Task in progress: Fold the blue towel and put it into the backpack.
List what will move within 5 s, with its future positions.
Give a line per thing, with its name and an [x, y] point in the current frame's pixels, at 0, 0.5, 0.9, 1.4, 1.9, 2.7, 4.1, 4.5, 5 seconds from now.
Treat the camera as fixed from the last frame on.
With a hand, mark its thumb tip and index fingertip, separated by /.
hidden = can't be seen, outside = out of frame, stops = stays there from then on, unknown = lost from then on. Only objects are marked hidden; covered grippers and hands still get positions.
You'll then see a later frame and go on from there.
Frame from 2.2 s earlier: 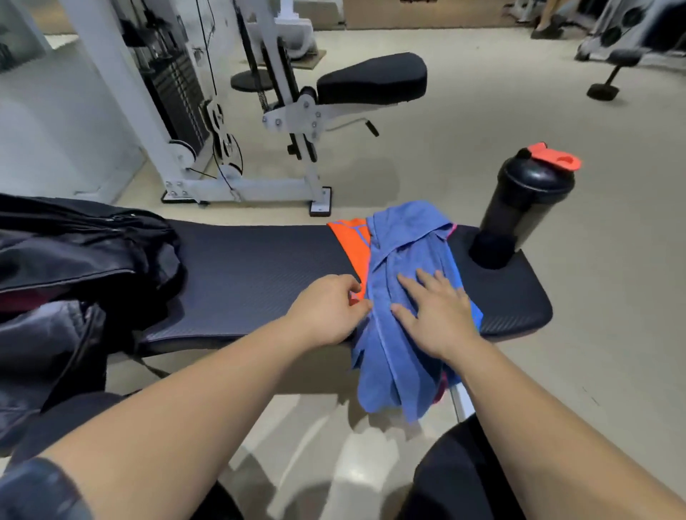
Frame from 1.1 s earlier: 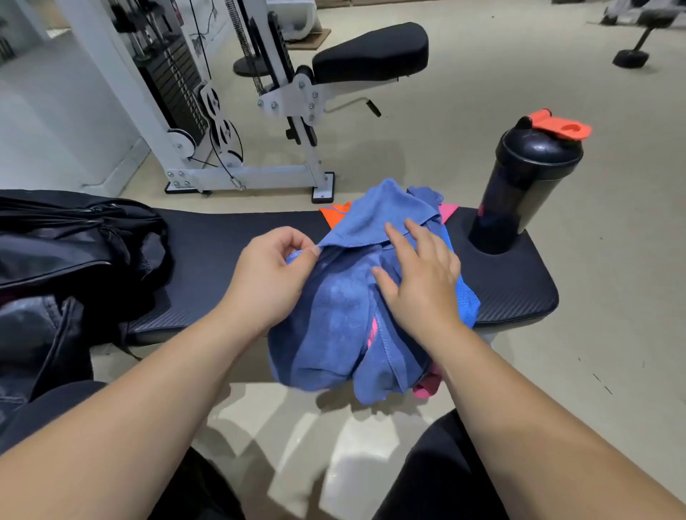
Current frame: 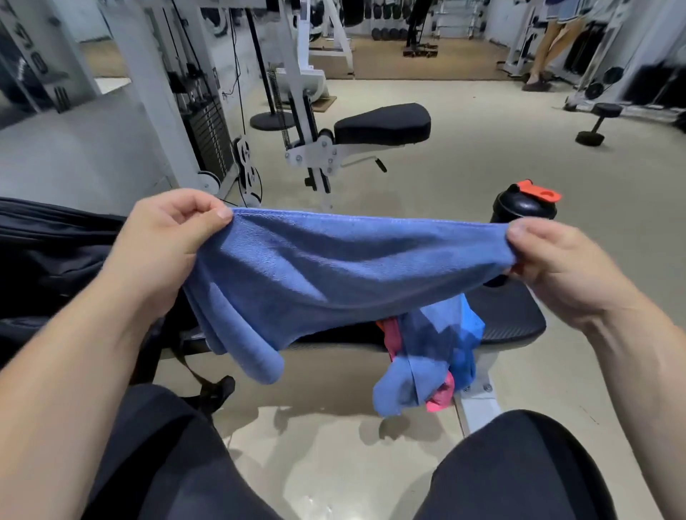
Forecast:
blue towel: [327, 268] [361, 343] [361, 302] [351, 306] [355, 303] [345, 305] [392, 287] [399, 283] [348, 305]
left hand: [229, 209]/[230, 222] [284, 264]/[282, 272] [304, 226]/[299, 232] [314, 233]/[312, 235] [290, 281]/[284, 268] [247, 303]/[253, 293] [297, 322]/[290, 320] [289, 321]/[280, 325] [244, 318]/[254, 310]
right hand: [504, 234]/[486, 247] [477, 260]/[477, 269] [465, 227]/[464, 232] [401, 242]/[413, 228] [379, 287]/[396, 260] [376, 289]/[393, 262] [314, 298]/[309, 295] [327, 305]/[338, 300] [332, 250]/[336, 252]

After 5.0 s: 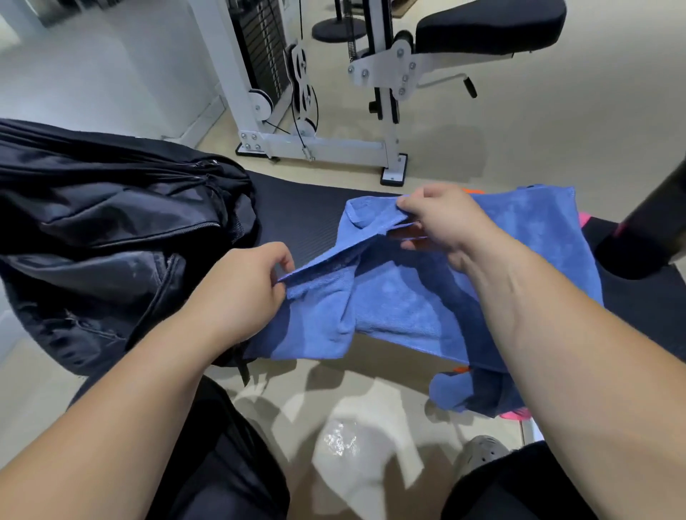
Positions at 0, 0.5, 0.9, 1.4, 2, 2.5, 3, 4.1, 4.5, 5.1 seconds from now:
blue towel: [413, 284] [333, 270] [385, 264] [446, 274] [459, 252] [451, 288] [475, 266] [421, 253] [350, 273] [362, 259]
left hand: [276, 284]/[288, 276] [212, 264]/[238, 233] [314, 253]/[329, 222] [430, 321]/[443, 273] [537, 312]/[545, 259] [381, 291]/[376, 277] [369, 316]/[364, 301] [289, 283]/[304, 282] [273, 276]/[283, 268] [420, 333]/[384, 328]
right hand: [399, 204]/[405, 208] [287, 134]/[282, 127] [378, 149]/[372, 142] [435, 215]/[442, 225] [522, 202]/[516, 184] [447, 222]/[448, 204] [353, 250]/[354, 235] [320, 220]/[324, 195] [276, 217]/[274, 188] [409, 245]/[416, 227]

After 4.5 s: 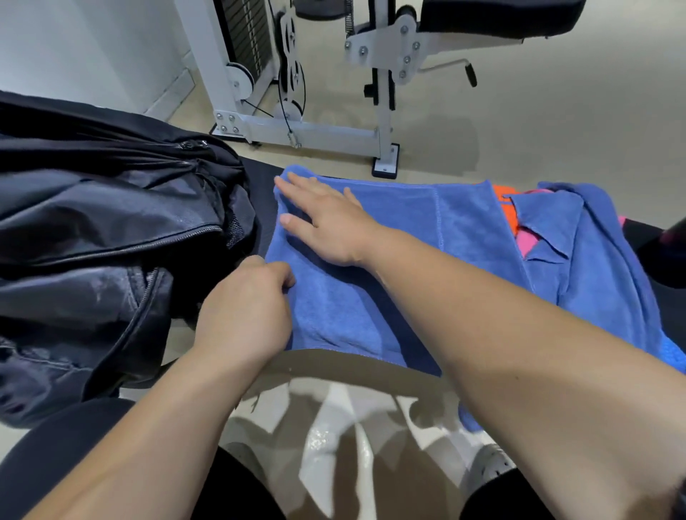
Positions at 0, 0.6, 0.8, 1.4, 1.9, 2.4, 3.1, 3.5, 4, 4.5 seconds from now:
blue towel: [375, 284] [391, 267] [391, 271] [383, 267] [379, 266] [388, 265] [409, 266] [414, 270] [399, 273] [394, 309]
left hand: [283, 290]/[294, 278] [467, 358]/[425, 354] [453, 346]/[428, 343] [423, 353]/[419, 363] [423, 347]/[416, 357] [427, 347]/[417, 357] [520, 346]/[518, 353] [549, 362]/[534, 371] [406, 299]/[376, 242] [370, 284]/[349, 248]
right hand: [284, 216]/[279, 178] [443, 250]/[445, 229] [438, 247]/[440, 224] [415, 221]/[430, 227] [419, 234]/[424, 210] [428, 212]/[424, 186] [484, 226]/[488, 189] [484, 234]/[489, 200] [415, 279]/[424, 230] [417, 337]/[424, 286]

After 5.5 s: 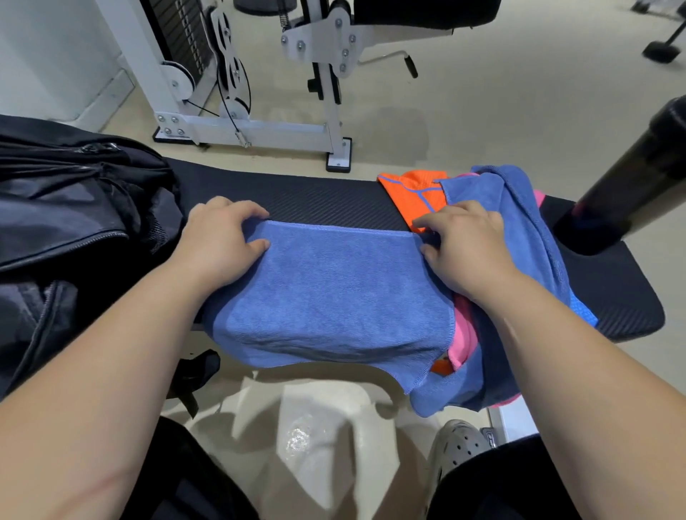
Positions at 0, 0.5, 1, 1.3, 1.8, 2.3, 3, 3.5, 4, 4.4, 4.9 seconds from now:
blue towel: [334, 295] [334, 295] [338, 294] [339, 295] [349, 260] [359, 222] [351, 243] [338, 243] [334, 245] [304, 245] [364, 245]
left hand: [267, 241]/[267, 215] [261, 228]/[257, 224] [249, 224]/[244, 215] [234, 210]/[234, 188] [225, 134]/[236, 138] [254, 174]/[265, 173] [270, 253]/[252, 266] [287, 252]/[277, 218] [269, 246]/[264, 190] [257, 214]/[240, 144] [399, 233]/[371, 175]
right hand: [425, 244]/[414, 223] [425, 238]/[423, 230] [433, 235]/[430, 216] [461, 236]/[464, 229] [472, 161]/[475, 154] [462, 190]/[469, 190] [431, 275]/[460, 271] [339, 238]/[346, 195] [332, 245]/[343, 203] [306, 217]/[315, 189] [431, 239]/[413, 207]

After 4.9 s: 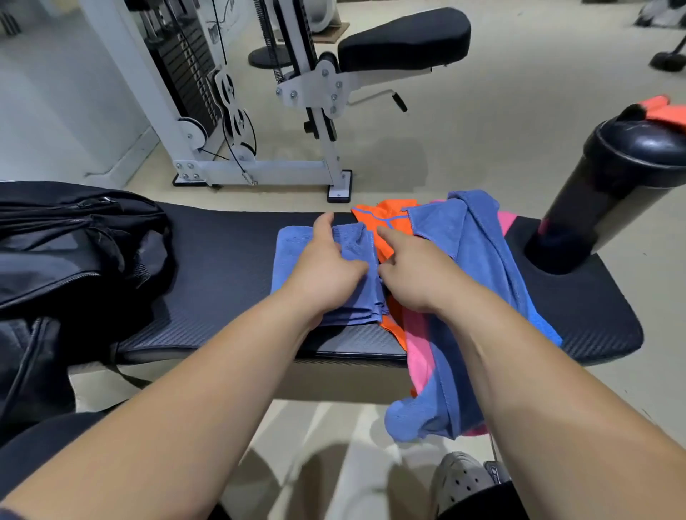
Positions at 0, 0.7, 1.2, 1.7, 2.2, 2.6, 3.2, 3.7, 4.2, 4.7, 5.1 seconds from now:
blue towel: [327, 273] [311, 286] [294, 305] [301, 318] [311, 264] [297, 275] [320, 277] [309, 327] [304, 348] [175, 340] [97, 378]
left hand: [357, 261]/[331, 209] [347, 319]/[365, 272] [282, 287]/[268, 248] [294, 312]/[281, 277] [287, 267]/[281, 250] [287, 309]/[286, 250] [315, 261]/[323, 237] [304, 338]/[309, 294] [313, 362]/[329, 317] [183, 356]/[193, 297] [105, 369]/[120, 313]
right hand: [389, 265]/[374, 235] [352, 247]/[344, 224] [304, 299]/[306, 238] [320, 315]/[330, 274] [323, 272]/[326, 237] [311, 348]/[320, 257] [323, 266]/[323, 243] [320, 294]/[315, 259] [320, 303]/[318, 278] [252, 275]/[254, 260] outside

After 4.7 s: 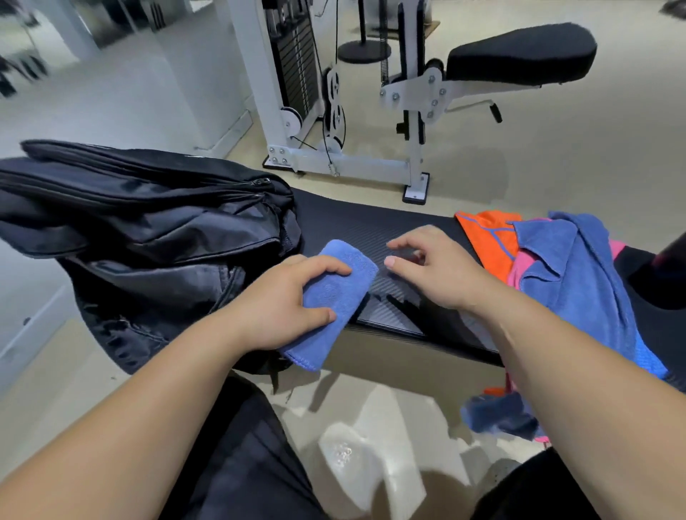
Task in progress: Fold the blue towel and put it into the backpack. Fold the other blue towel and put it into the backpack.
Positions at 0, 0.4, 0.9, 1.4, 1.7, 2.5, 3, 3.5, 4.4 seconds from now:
blue towel: [330, 300] [273, 316] [196, 242] [202, 277] [160, 207] [174, 201] [164, 199] [157, 199] [207, 211]
black backpack: [150, 247] [150, 247] [193, 187] [225, 193] [230, 207] [217, 208] [213, 205] [206, 196] [219, 239]
left hand: [333, 314]/[348, 270] [283, 312]/[298, 272] [212, 260]/[208, 203] [217, 288]/[220, 239] [157, 189]/[137, 170] [164, 203]/[145, 188] [199, 218]/[196, 182] [201, 241]/[193, 184] [521, 300]/[508, 280]
right hand: [385, 260]/[384, 248] [177, 259]/[156, 242] [214, 108]/[213, 77] [265, 104]/[282, 94] [241, 93]/[267, 80] [233, 99]/[251, 73] [231, 105]/[251, 77] [240, 103]/[241, 68] [520, 283]/[519, 269]

